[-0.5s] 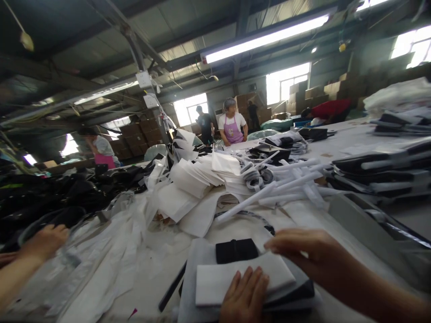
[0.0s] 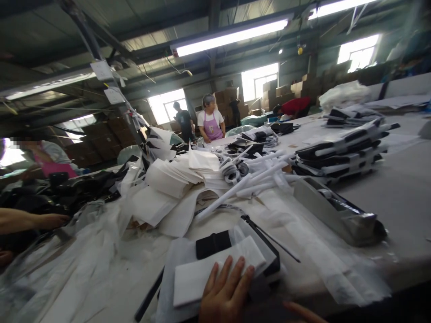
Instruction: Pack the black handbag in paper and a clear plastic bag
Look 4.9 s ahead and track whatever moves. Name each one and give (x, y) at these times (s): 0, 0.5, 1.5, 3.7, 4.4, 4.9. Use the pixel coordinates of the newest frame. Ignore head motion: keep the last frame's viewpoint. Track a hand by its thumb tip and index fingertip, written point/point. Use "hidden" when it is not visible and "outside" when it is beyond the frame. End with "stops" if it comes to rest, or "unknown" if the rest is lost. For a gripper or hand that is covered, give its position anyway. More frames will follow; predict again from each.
translucent wrapping strip: (251, 251) (255, 270) (249, 254) (249, 260) (241, 249) (243, 250)
left hand: (240, 287)/(251, 269) (246, 290)/(253, 269) (247, 278)/(249, 265) (243, 276)/(248, 264) (239, 272)/(247, 272) (241, 275)/(249, 273)

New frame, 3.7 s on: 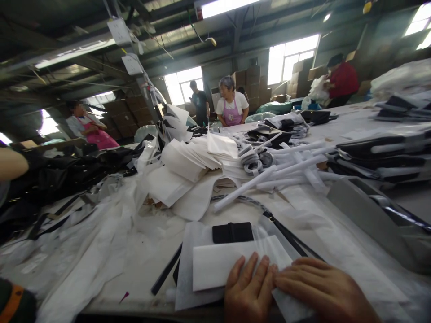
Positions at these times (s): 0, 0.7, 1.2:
translucent wrapping strip: (277, 265) (264, 247) (266, 249)
left hand: (270, 280)/(274, 267) (262, 273)/(271, 274) (266, 278)/(274, 276)
right hand: (294, 291)/(277, 287) (276, 260)/(272, 268) (267, 252)/(272, 257)

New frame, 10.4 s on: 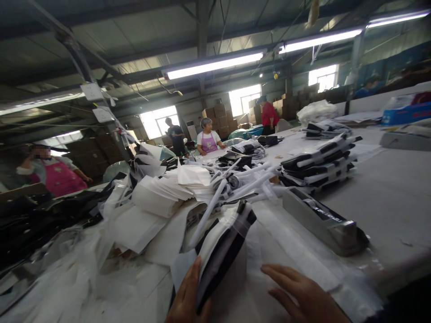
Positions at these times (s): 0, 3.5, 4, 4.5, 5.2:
black handbag with white paper padding: (219, 247) (239, 287) stops
translucent wrapping strip: hidden (202, 239) (196, 252) (213, 296) (222, 310)
right hand: (268, 295)/(258, 275) (193, 224)/(194, 223) (182, 243)/(184, 242) (224, 298)/(207, 297) outside

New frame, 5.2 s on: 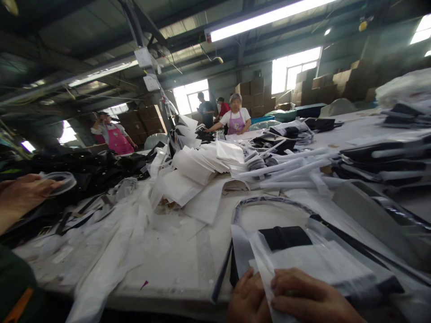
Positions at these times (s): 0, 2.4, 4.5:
translucent wrapping strip: (264, 267) (267, 263) (263, 252)
left hand: (275, 301)/(277, 287) (255, 273)/(272, 263) (262, 273)/(273, 262)
right hand: (290, 321)/(271, 309) outside/(281, 317) unknown

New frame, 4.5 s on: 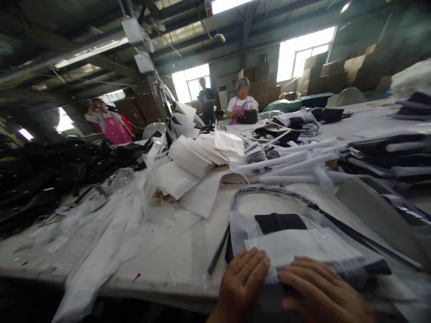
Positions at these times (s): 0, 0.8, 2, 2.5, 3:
left hand: (258, 274)/(270, 262) (256, 276)/(266, 265) (259, 285)/(269, 278) (260, 284)/(269, 276) (258, 281)/(263, 277)

